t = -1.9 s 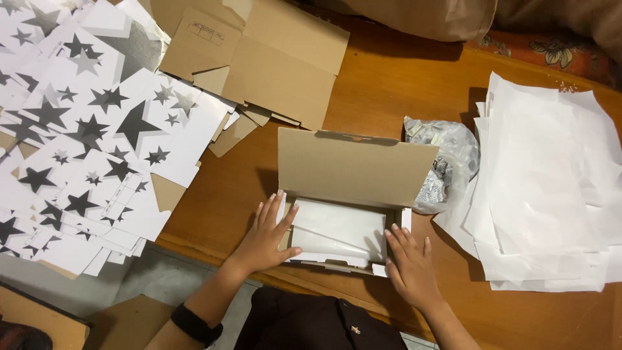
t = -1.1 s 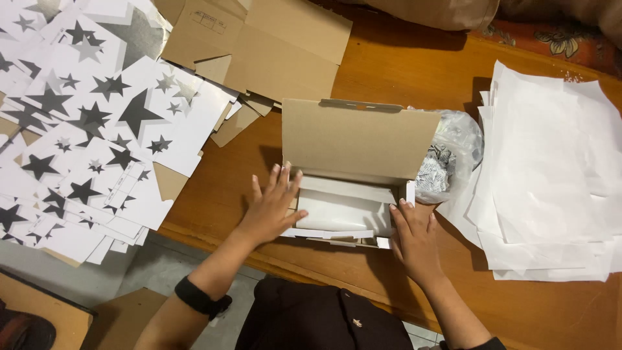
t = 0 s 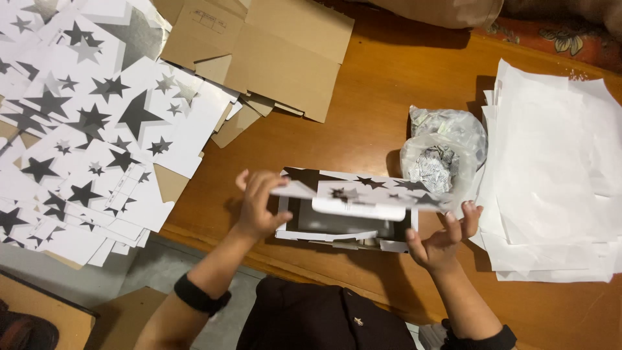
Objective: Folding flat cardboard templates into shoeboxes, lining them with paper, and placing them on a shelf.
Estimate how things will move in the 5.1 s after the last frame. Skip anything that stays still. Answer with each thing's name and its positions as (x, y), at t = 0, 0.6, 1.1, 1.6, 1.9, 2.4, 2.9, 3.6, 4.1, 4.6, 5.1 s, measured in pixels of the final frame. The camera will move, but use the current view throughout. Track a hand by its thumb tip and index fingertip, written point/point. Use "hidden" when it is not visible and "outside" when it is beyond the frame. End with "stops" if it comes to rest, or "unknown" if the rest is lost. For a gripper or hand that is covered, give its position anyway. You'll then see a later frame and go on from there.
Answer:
star-patterned shoebox lined with paper: (348, 207) (355, 187) (356, 186) (357, 186) (356, 186) (355, 184) (356, 181) (365, 178) (363, 180) (349, 182) (349, 179)
left hand: (287, 214)/(284, 180) (305, 220)/(287, 197) (306, 214)/(289, 194) (303, 214)/(291, 192) (318, 224)/(312, 190) (322, 223)/(327, 199) (323, 224)/(328, 197) (334, 216)/(339, 193) (338, 222)/(336, 197) (344, 225)/(338, 197) (344, 220)/(342, 198)
right hand: (411, 227)/(446, 210) (381, 233)/(389, 214) (385, 230)/(388, 213) (387, 230)/(388, 213) (386, 230)/(387, 214) (387, 229)/(386, 212) (394, 220)/(390, 204) (374, 223)/(371, 215) (370, 227)/(368, 217) (362, 218)/(363, 211) (363, 217)/(361, 210)

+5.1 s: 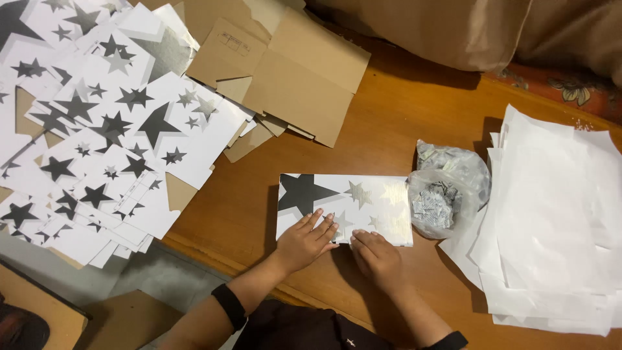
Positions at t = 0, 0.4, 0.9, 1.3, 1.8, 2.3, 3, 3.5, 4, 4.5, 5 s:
star-patterned shoebox lined with paper: (344, 209) (338, 216) (328, 206) (327, 204) (328, 191) (306, 184) outside hidden hidden hidden hidden
left hand: (335, 248)/(336, 226) (315, 245)/(320, 231) (294, 239)/(300, 233) (314, 253)/(310, 237) (328, 256)/(307, 214) (283, 245)/(259, 204) outside unknown
right hand: (354, 246)/(354, 239) (391, 240)/(391, 225) (397, 236)/(405, 202) (388, 236)/(392, 215) (362, 253)/(371, 214) (344, 234)/(361, 203) (88, 269)/(89, 224) outside unknown

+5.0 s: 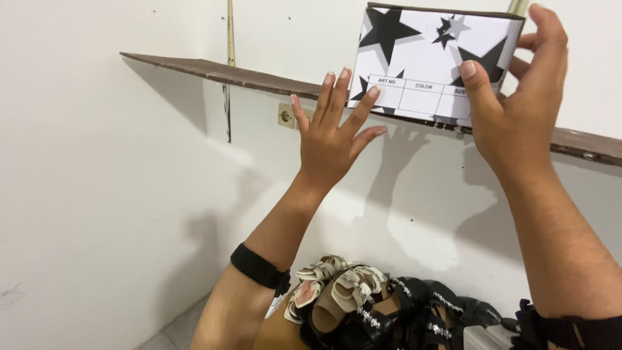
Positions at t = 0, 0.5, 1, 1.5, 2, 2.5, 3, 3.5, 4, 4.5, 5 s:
star-patterned shoebox lined with paper: (432, 64) (365, 48) (301, 40) (232, 32) (212, 35) (228, 37) (221, 33) (178, 41) (147, 33) (116, 39) hidden
left hand: (385, 131)/(377, 90) (313, 80)/(318, 63) (259, 73)/(262, 59) (201, 66)/(198, 51) (244, 70)/(171, 15) (245, 61)/(183, 5) (238, 55)/outside (188, 61)/(133, 3) (132, 40)/(131, 34) (226, 200)/(227, 194) (322, 311)/(319, 305)
right hand: (471, 64)/(528, 16) (423, 98)/(432, 61) (336, 75)/(341, 47) (239, 66)/(242, 27) (227, 70)/(235, 44) (259, 84)/(259, 57) (263, 83)/(265, 58) (241, 81)/(256, 60) (245, 88)/(262, 65) (282, 214)/(283, 214) outside

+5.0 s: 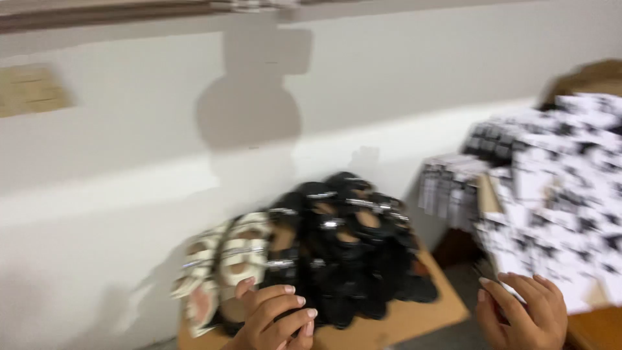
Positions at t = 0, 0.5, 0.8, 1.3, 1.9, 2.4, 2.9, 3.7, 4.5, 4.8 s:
star-patterned cardboard box template: hidden (552, 220) (552, 220) (552, 220) (615, 211) outside outside outside outside outside
left hand: (311, 319)/(309, 317) (447, 320)/(448, 304) (473, 307)/(466, 292) (492, 291)/(470, 257) (503, 267)/(491, 242) (487, 220)/(483, 205) (539, 231)/(542, 221) (551, 221)/(550, 221) (619, 247)/outside outside
right hand: (483, 288)/(487, 283) outside outside outside outside outside outside outside outside outside

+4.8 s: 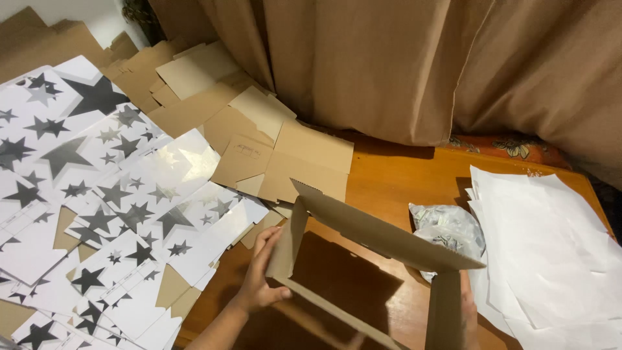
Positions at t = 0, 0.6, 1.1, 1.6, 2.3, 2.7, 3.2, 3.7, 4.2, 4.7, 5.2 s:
star-patterned cardboard box template: (374, 277) (357, 270) (359, 274) (344, 261) (367, 268) (347, 268) (349, 267) (352, 269) (352, 269) (348, 269) (351, 291)
left hand: (280, 296)/(281, 231) (298, 228)/(299, 215) (304, 250)/(296, 224) (272, 241)/(265, 214) (301, 276)/(297, 225) (303, 260)/(295, 248) (285, 264)/(290, 249) (267, 249)/(292, 234) (304, 274)/(292, 227) (288, 306)/(275, 261) (274, 294)/(274, 250)
right hand: (469, 288)/(449, 268) (439, 251)/(419, 241) (435, 275)/(427, 239) (402, 296)/(416, 252) (430, 273)/(436, 254) (397, 299)/(409, 256) (408, 289)/(417, 269) (403, 280)/(421, 258) (395, 295)/(411, 269) (382, 322)/(402, 299) outside/(386, 339)

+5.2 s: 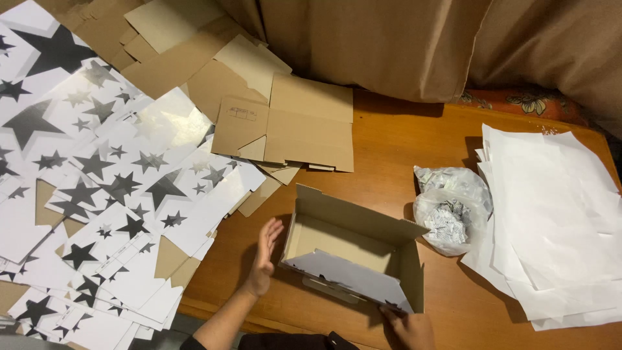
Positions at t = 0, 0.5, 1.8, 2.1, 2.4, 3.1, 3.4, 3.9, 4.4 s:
star-patterned cardboard box template: (355, 258) (357, 274) (360, 287) (359, 294) (362, 296) (364, 296) (361, 297) (350, 293) (351, 299)
left hand: (277, 264)/(276, 222) (275, 239)/(281, 226) (303, 297)/(322, 245) (297, 292)/(312, 221) (301, 288)/(318, 237) (321, 307)/(306, 280) (317, 330)/(304, 273) (321, 330)/(321, 261) (278, 268)/(295, 231)

